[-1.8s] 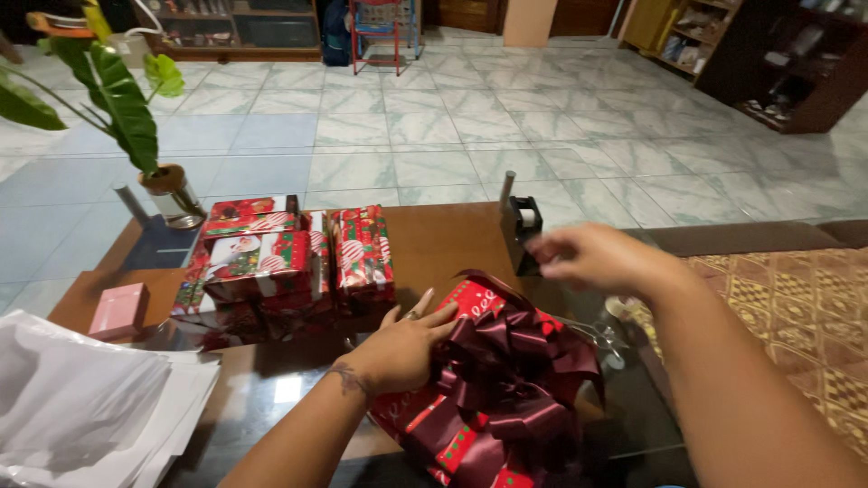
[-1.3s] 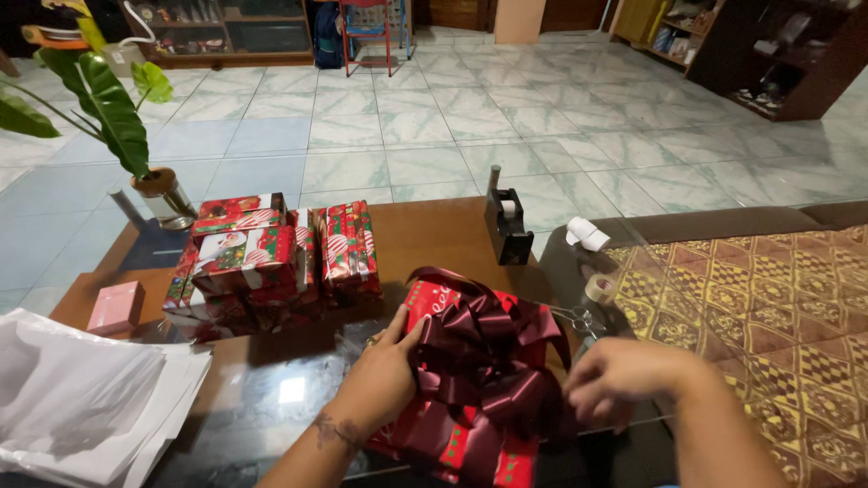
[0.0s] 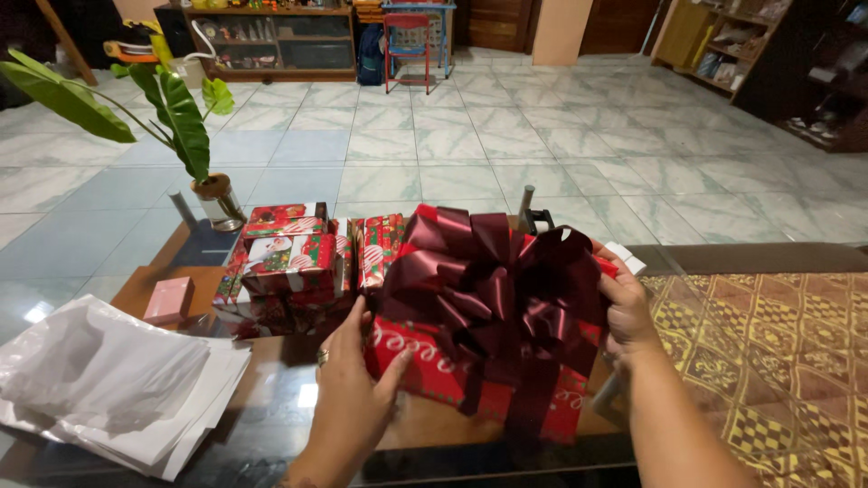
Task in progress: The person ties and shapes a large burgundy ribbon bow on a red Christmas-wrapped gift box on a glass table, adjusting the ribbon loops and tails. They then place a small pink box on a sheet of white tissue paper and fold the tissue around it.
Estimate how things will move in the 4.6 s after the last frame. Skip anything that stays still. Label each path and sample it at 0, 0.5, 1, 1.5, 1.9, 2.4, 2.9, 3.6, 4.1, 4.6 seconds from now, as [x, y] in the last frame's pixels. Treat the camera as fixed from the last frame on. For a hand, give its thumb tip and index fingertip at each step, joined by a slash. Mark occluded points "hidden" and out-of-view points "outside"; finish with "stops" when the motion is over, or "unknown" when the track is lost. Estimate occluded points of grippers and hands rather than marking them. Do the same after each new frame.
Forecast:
red gift box with burgundy ribbon bow: [488, 332] [494, 361] [483, 377] [485, 385] [485, 390] [472, 390] [479, 392] [479, 396] [475, 398] [466, 394]
left hand: [407, 355]/[357, 298] [391, 367]/[384, 321] [412, 450]/[417, 433] [429, 480]/outside [422, 372]/[396, 343] [433, 389]/[432, 382] [458, 425]/[443, 410] [447, 439]/[403, 407] [413, 396]/[404, 387] [442, 425]/[457, 415]
right hand: [590, 269]/[584, 243] [574, 281]/[568, 246] [544, 298]/[539, 279] [536, 309]/[540, 290] [560, 373]/[556, 365] [508, 382]/[508, 388] [524, 389]/[526, 385] [531, 417]/[555, 401] [464, 407]/[456, 374] [490, 356]/[491, 346]

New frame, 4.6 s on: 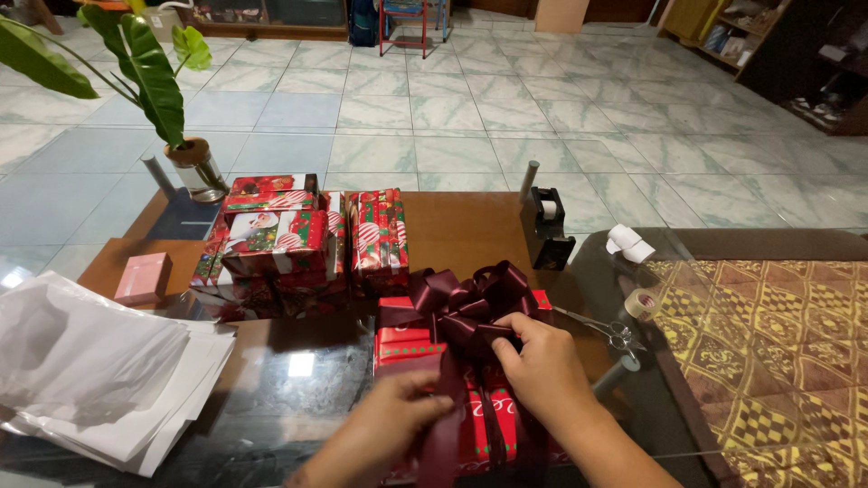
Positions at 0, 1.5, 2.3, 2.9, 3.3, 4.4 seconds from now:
red gift box with burgundy ribbon bow: [469, 377] [480, 379] [485, 383] [495, 380] [498, 386] [483, 331]
left hand: [443, 407]/[458, 398] [447, 392]/[450, 345] [456, 387]/[457, 339] [424, 337]/[405, 285] [416, 363]/[401, 362] [393, 354]/[410, 341]
right hand: [495, 338]/[496, 328] [488, 308]/[490, 285] [508, 309]/[505, 289] [538, 274]/[544, 261] [531, 342]/[543, 315] [596, 293]/[591, 267]

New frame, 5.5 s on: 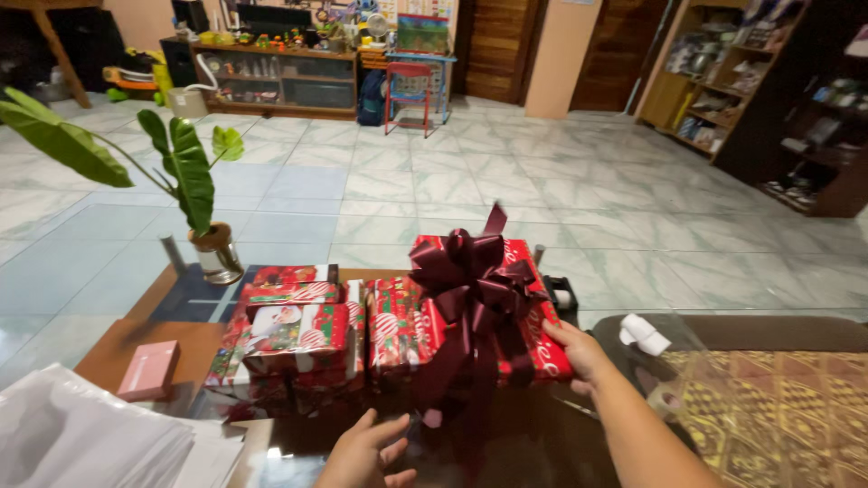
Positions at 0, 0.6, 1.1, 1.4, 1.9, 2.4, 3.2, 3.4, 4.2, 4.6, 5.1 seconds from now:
red gift box with burgundy ribbon bow: [486, 312] [487, 327] [483, 335] [482, 330] [481, 306] [470, 309] [474, 332] stops
white tissue paper sheet: [88, 441] [88, 441] [88, 441] [88, 441] [88, 441] [88, 441] [183, 417] [181, 428] [190, 385] [303, 342] [407, 409]
stack of Santa-print wrapped gifts: [292, 339] [292, 339] [292, 339] [290, 332] [305, 297] [294, 299] [280, 339] stops
narrow Christmas-print wrapped gift: [393, 328] [393, 328] [393, 328] [393, 328] [397, 304] [392, 302] [383, 323] stops
left hand: [403, 421]/[372, 416] [366, 398]/[372, 398] [331, 415]/[203, 391] [343, 397]/[229, 358] [339, 359]/[258, 311] [335, 358]/[248, 308] [99, 484]/[94, 463] [83, 487]/[71, 478] [94, 473]/[45, 430] [220, 456]/[183, 386] outside/[323, 423]
right hand: [548, 322]/[534, 318] [546, 326]/[539, 326] [444, 384]/[495, 325] [402, 394]/[448, 332] [407, 355]/[440, 316] [403, 347]/[452, 297] [198, 460]/[188, 440] [189, 431]/[199, 420] [195, 400]/[208, 373] [354, 372]/[352, 348] [490, 417]/[482, 415]

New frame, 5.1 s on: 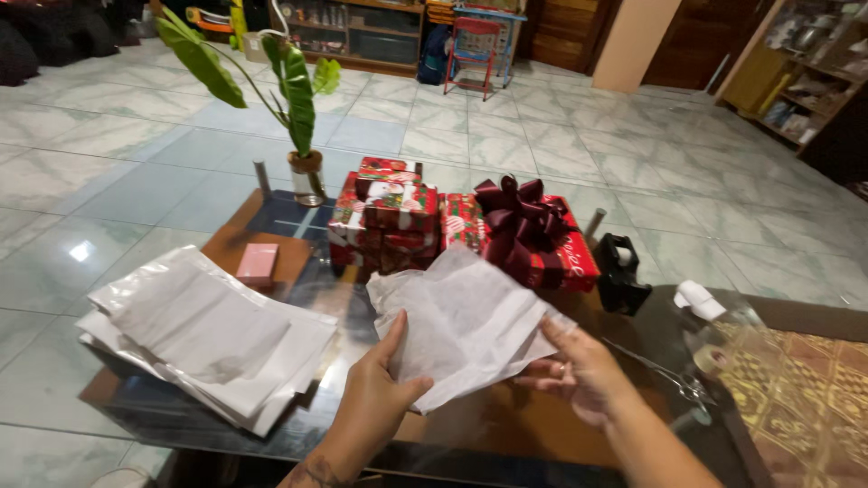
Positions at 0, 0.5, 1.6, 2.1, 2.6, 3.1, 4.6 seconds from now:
white tissue paper sheet: [461, 325] [482, 378] [478, 328] [512, 374] [517, 390] [525, 371] [471, 364]
left hand: [427, 384]/[402, 310] [421, 427]/[381, 380] [377, 323]/[391, 324] [336, 415]/[369, 425] [353, 427]/[381, 429] [438, 422]/[445, 383] [447, 415]/[483, 377]
right hand: [545, 327]/[535, 329] [531, 386]/[528, 355] [591, 348]/[587, 337] [635, 348]/[641, 352] outside/[507, 436] [532, 430]/[524, 423] [521, 410]/[526, 400]

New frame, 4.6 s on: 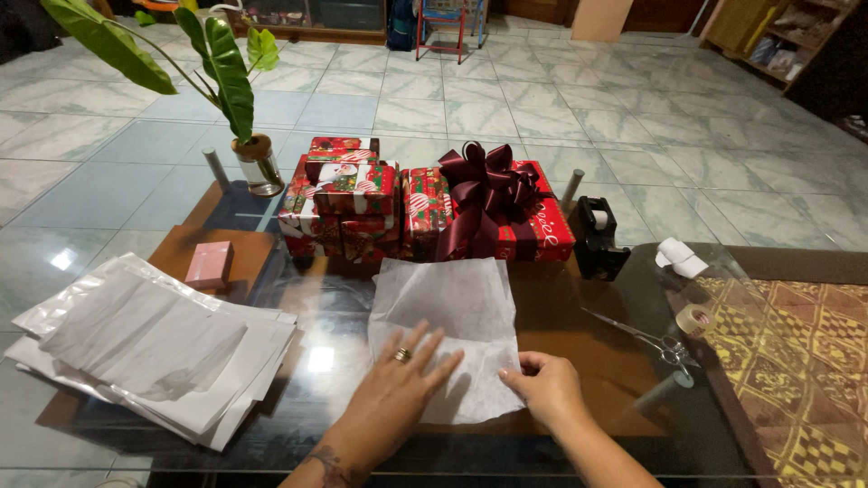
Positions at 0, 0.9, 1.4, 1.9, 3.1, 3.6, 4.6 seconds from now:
small pink box: [209, 264] [209, 264] [209, 264] [208, 248] [476, 350] [479, 362] [477, 369]
white tissue paper sheet: [445, 336] [456, 346] [459, 341] [457, 347] [458, 366] stops
left hand: [425, 388]/[457, 347] [496, 390]/[474, 340] [472, 380]/[460, 330] [250, 252]/[245, 245] [455, 381]/[456, 331] [454, 387]/[459, 361] [451, 392]/[456, 373]
right hand: [502, 376]/[507, 366] [545, 355]/[551, 343] [467, 355]/[473, 318] [446, 392]/[465, 325] [454, 413]/[486, 323] [464, 421]/[498, 322] [482, 438]/[493, 418]

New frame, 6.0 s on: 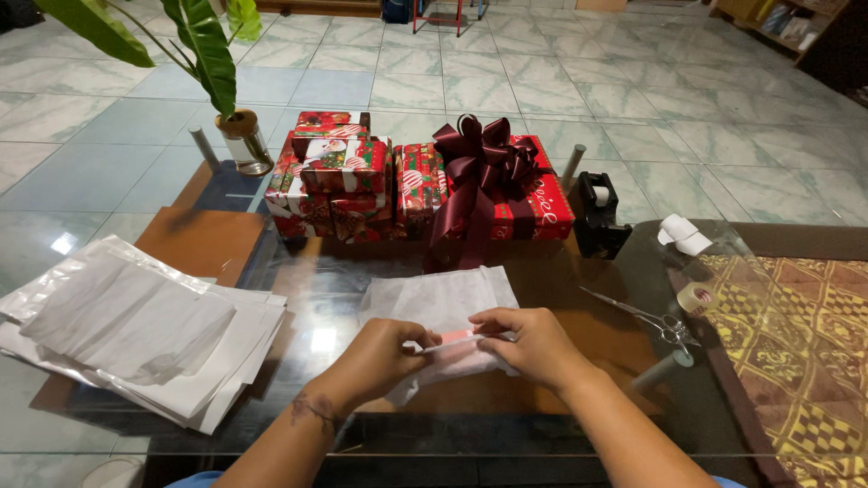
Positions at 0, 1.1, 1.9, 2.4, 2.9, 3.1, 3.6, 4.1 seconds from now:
small pink box: [454, 344] [467, 345] [455, 338] [451, 345] [448, 349] [433, 345] stops
white tissue paper sheet: [441, 325] [433, 316] [424, 311] [416, 329] [415, 339] [418, 347] [431, 334] [440, 324]
left hand: [431, 361]/[435, 345] [446, 368]/[458, 358] [452, 351]/[439, 321] [435, 339]/[431, 335] [435, 360]/[433, 332] [421, 344]/[422, 322] [432, 344]/[433, 336] [440, 370]/[438, 325]
right hand: [483, 343]/[474, 320] [496, 359]/[494, 323] [456, 348]/[459, 305] [457, 359]/[459, 321] [466, 371]/[473, 353] [470, 393]/[475, 372] [454, 347]/[460, 327] [450, 336]/[462, 324]

